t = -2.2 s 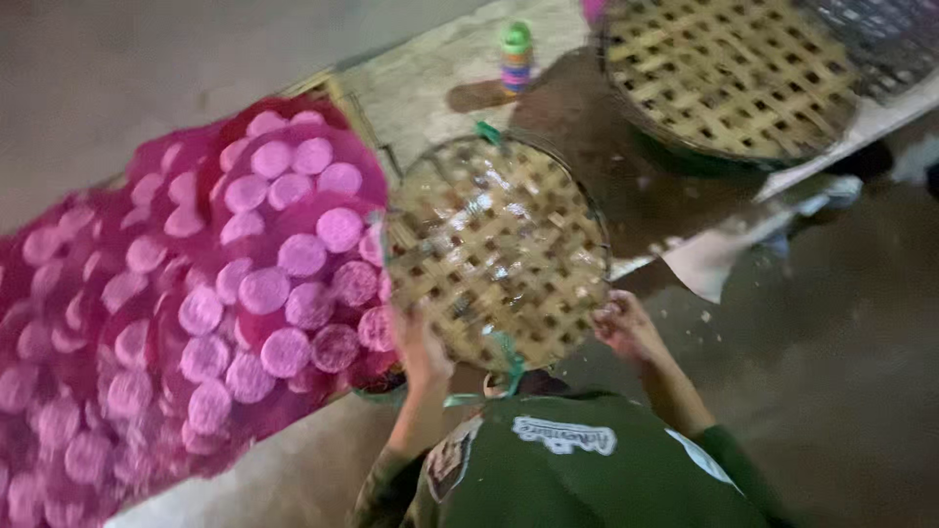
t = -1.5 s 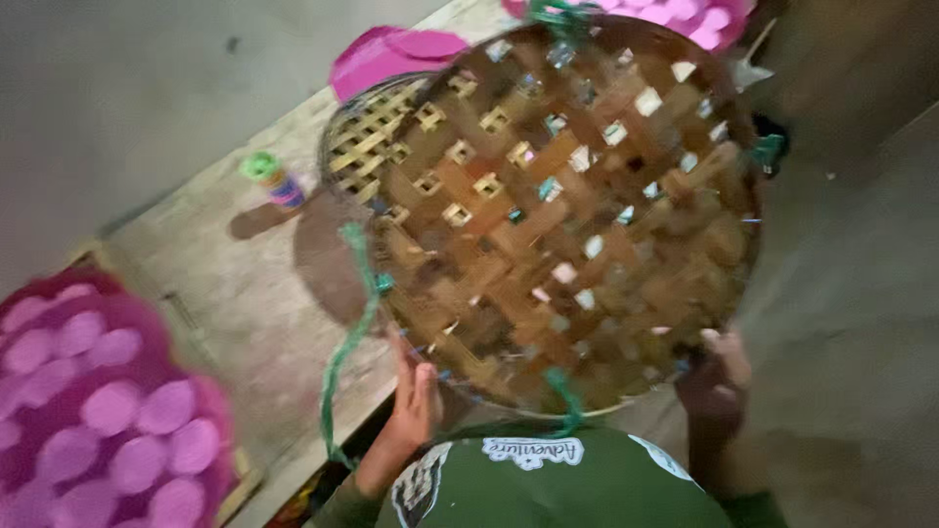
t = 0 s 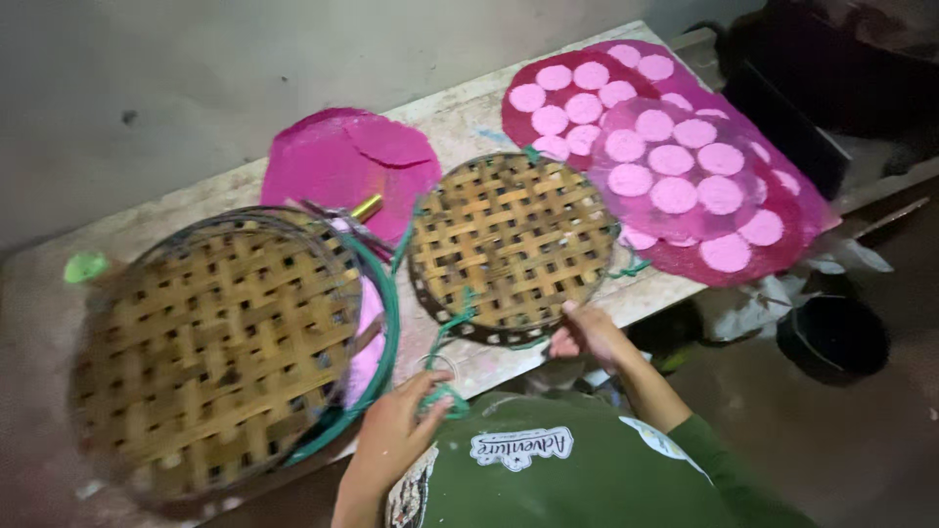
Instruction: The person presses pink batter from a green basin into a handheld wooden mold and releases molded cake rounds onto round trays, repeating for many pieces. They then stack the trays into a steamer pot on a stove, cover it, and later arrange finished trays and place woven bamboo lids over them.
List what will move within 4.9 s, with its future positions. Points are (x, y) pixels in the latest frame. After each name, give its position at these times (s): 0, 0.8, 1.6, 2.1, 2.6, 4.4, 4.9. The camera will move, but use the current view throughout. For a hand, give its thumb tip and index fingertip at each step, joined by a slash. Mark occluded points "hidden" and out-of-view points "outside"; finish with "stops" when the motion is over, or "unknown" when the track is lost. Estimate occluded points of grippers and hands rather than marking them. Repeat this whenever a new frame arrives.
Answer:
woven bamboo tray with green strings: (511, 243) (504, 224) stops
purple mesh sheet with pink cakes: (675, 169) (653, 173) (645, 173) (651, 151) (486, 233) (508, 220) (508, 220)
stack of small colored cups: (109, 289) (109, 289) (109, 289) (109, 289) (109, 289) (109, 289) (123, 251)
small green cup: (85, 268) (85, 268) (85, 268) (85, 268) (85, 268) (85, 268) (113, 234)
left hand: (446, 407)/(446, 377) (594, 164)/(588, 171) (573, 178)/(556, 177) (571, 124)/(556, 124) (403, 261)/(391, 260) (50, 251)/(76, 270) (163, 245)/(158, 256)
right hand: (563, 301)/(552, 333) (732, 147)/(739, 155) (721, 129)/(725, 126) (725, 78)/(725, 75) (552, 165)/(551, 159) unknown

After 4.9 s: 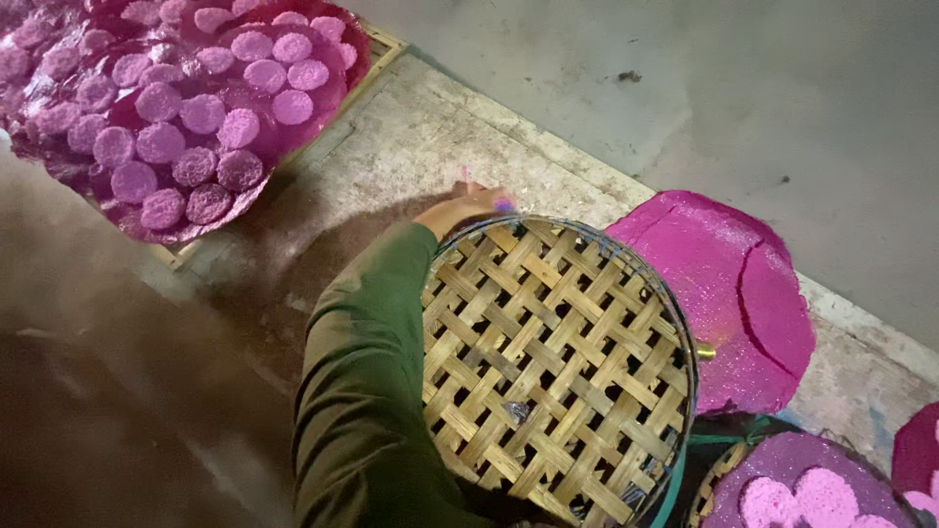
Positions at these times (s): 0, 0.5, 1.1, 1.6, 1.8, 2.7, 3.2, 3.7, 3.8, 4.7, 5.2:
stack of small colored cups: (503, 205) (556, 349) outside outside outside outside outside stops
small green cup: (511, 179) (577, 212) outside outside (704, 509) outside outside outside outside hidden hidden
small green cup: hidden hidden outside outside outside (887, 517) (887, 517) (887, 517) (887, 517) hidden hidden
round woven bamboo tray: (546, 374) (546, 374) (546, 374) (546, 374) (546, 374) (546, 374) (546, 374) (546, 374) (534, 365) outside outside
left hand: (514, 198)/(492, 183) (551, 228)/(555, 181) outside outside/(600, 510) outside/(613, 494) outside outside (404, 369)/(366, 358) (396, 358)/(365, 353) (672, 502)/(673, 455) (624, 487)/(617, 461)

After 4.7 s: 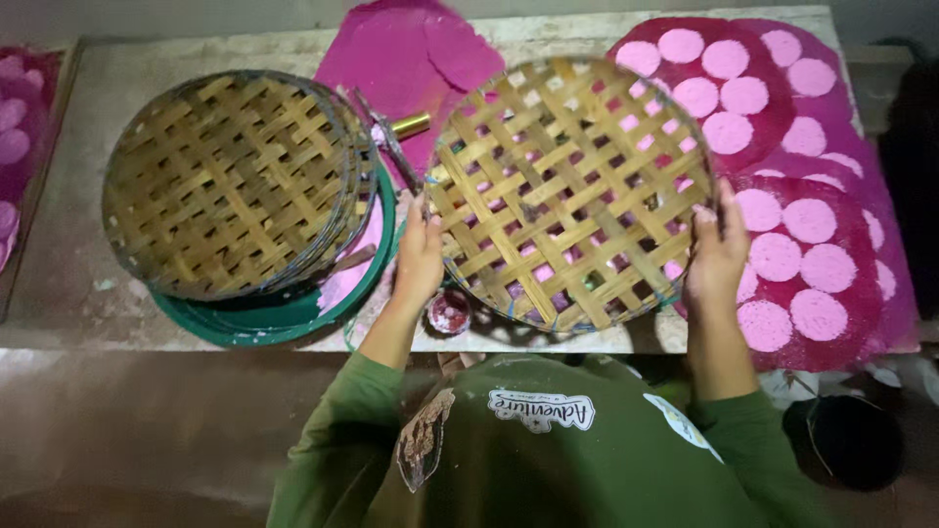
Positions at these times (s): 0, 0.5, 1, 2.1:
round woven bamboo tray: (569, 194) (538, 213) (557, 225) (557, 225)
left hand: (430, 217)/(418, 188) (429, 243)/(416, 230) (549, 243)/(556, 216) (704, 211)/(702, 199)
right hand: (698, 207)/(716, 173) (639, 231)/(652, 203) (791, 310)/(815, 293) (918, 309)/(912, 307)

